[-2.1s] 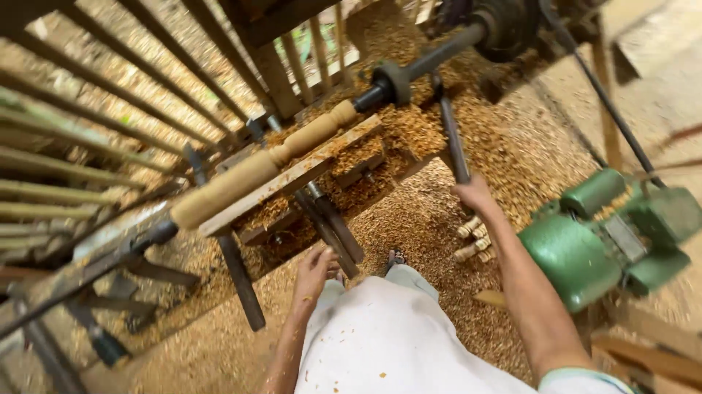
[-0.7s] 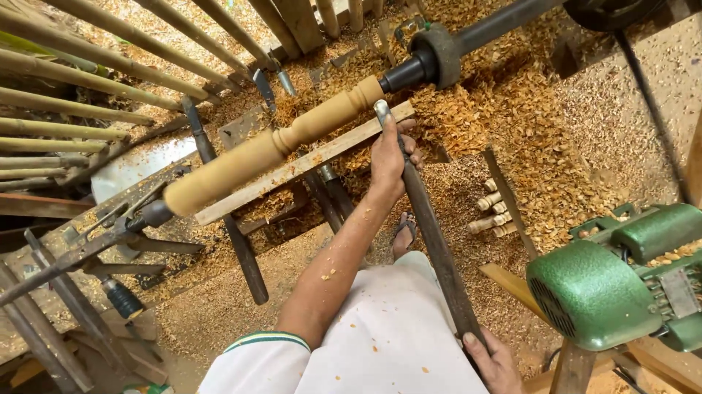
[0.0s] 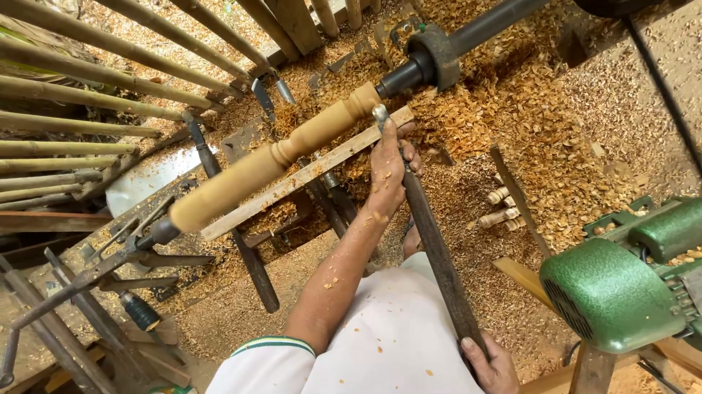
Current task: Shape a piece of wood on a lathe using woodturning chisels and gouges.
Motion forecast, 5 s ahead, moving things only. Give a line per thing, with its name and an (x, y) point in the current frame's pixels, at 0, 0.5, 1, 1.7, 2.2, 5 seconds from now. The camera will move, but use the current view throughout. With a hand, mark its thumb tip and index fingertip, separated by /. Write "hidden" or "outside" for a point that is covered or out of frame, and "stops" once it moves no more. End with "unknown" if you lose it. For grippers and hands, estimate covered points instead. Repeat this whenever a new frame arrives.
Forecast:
left hand: (388, 124)/(414, 127) (391, 122)/(414, 128) (392, 120)/(414, 126) (387, 122)/(411, 126) (390, 120)/(417, 129) (371, 127)/(404, 133)

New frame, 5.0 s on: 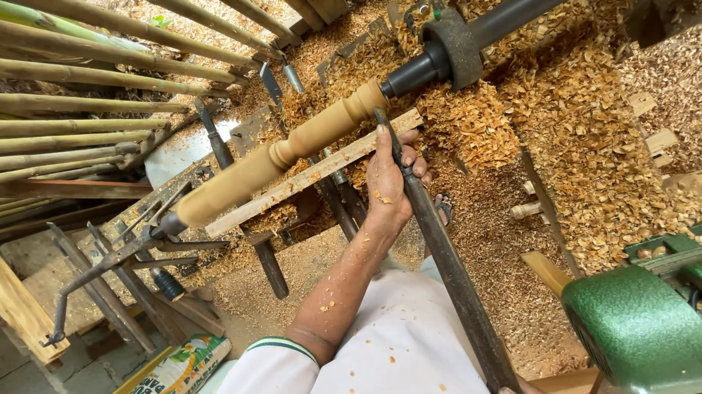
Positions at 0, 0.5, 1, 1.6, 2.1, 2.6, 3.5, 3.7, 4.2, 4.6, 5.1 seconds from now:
dark long-handled gouge: (441, 250) (435, 252) (427, 258) (427, 256) (430, 254) (437, 244) (563, 63) (552, 60) (588, 92) stops
narrow chisel with silver shaft and wooden handle: (340, 177) (340, 177) (340, 177) (340, 177) (340, 177) (340, 177) (340, 177) (340, 177) (340, 177) (367, 220) (483, 293)
left hand: (377, 131)/(415, 137) (378, 131)/(417, 137) (375, 135)/(418, 141) (376, 132)/(417, 139) (380, 128)/(421, 139) (388, 122)/(427, 132) (379, 262)/(385, 254) (351, 290)/(360, 285) (326, 276)/(338, 274) (321, 273)/(331, 268) (422, 221)/(443, 218)

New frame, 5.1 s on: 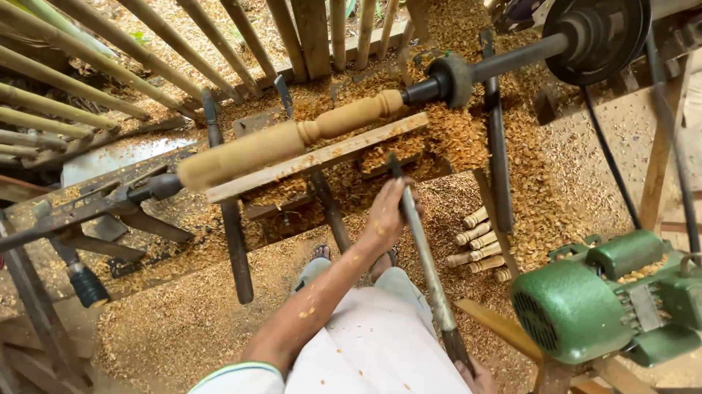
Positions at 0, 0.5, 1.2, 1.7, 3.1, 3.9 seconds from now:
narrow chisel with silver shaft and wooden handle: (428, 268) (447, 236) stops
left hand: (397, 182)/(411, 185) (407, 128)/(421, 135) (409, 122)/(425, 140) (408, 121)/(423, 139) (397, 123)/(417, 139) (394, 123)/(415, 138)
right hand: (456, 364)/(456, 348) (486, 341)/(480, 329) (483, 335)/(465, 354) (483, 333)/(467, 353) (491, 338)/(480, 345) (496, 344)/(489, 343)

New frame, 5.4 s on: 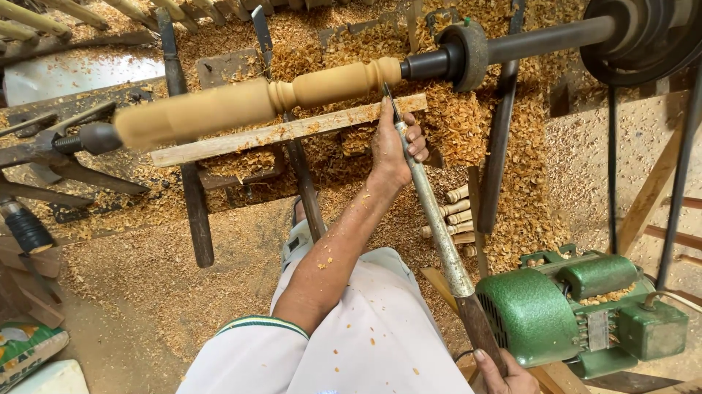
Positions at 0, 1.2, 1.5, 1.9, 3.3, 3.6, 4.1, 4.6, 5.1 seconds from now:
narrow chisel with silver shaft and wooden handle: (441, 234) (415, 233) (414, 233) (415, 235) (347, 215) (311, 153) stops
wide flat-tipped chisel with dark handle: (185, 151) (185, 151) (185, 151) (185, 151) (185, 151) (185, 151) (204, 153) (243, 265) (345, 270)
left hand: (384, 102)/(408, 121) (389, 100)/(412, 117) (390, 97)/(409, 116) (393, 98)/(409, 117) (306, 207)/(289, 188) (249, 223)/(248, 209) (223, 244)/(227, 236) (195, 249)/(217, 235) (331, 170)/(351, 174)
right hand: (481, 353)/(486, 351) (434, 341)/(425, 328) (437, 347)/(426, 334) (439, 351)/(425, 337) (369, 267)/(368, 275) (336, 202)/(350, 188) (209, 220)/(232, 204) (263, 328)/(274, 304) (346, 383)/(353, 353)

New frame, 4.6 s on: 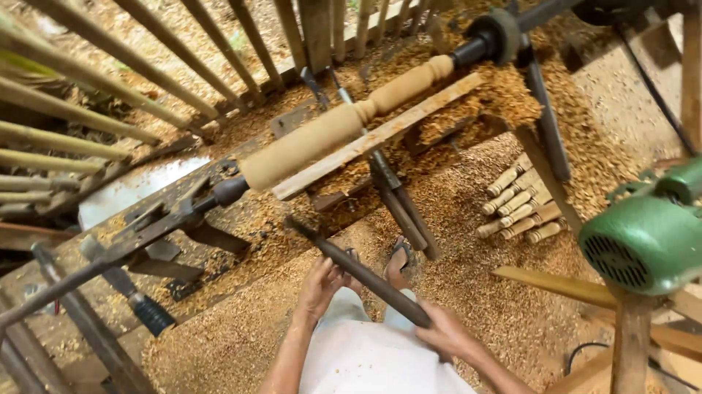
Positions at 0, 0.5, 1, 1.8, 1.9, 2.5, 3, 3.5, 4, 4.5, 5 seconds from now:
wide flat-tipped chisel with dark handle: (371, 282) (471, 244) (477, 219) (474, 222) (474, 223) (469, 221) (465, 225) (463, 230) (463, 227) stops
left hand: (342, 266)/(350, 254) (444, 147)/(456, 148) (442, 105)/(456, 109) (445, 109)/(460, 116) (445, 109)/(461, 116) (448, 104)/(463, 112) (442, 107)/(455, 116) (437, 110)/(451, 119) (443, 105)/(455, 118) stops
right hand: (415, 332)/(412, 309) (514, 363)/(500, 337) (526, 330)/(517, 324) (508, 343)/(501, 338) (508, 345)/(499, 337) (497, 348)/(496, 351) (492, 355)/(491, 355) stops

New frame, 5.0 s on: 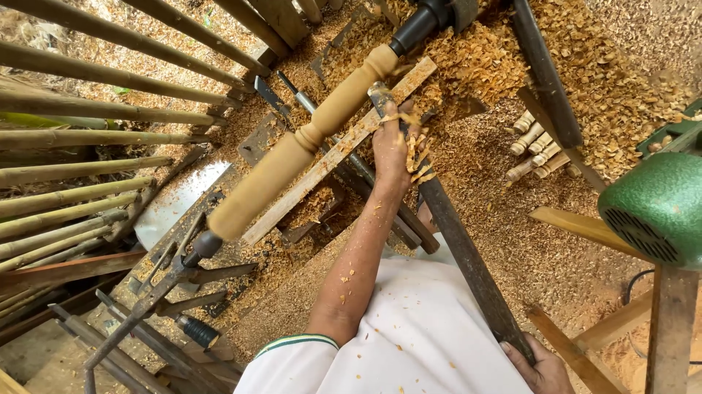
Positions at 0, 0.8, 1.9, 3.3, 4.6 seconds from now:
wide flat-tipped chisel with dark handle: (450, 224) (444, 231) (447, 234) (447, 230) (444, 239)
left hand: (388, 104)/(415, 114) (379, 119)/(401, 116) (398, 129)/(402, 116) (413, 138)/(407, 115) (376, 135)/(395, 124)
right hand: (507, 344)/(509, 336) (505, 350)/(509, 342) (508, 349)/(507, 339) (506, 351)/(507, 340) (509, 366)/(513, 354)

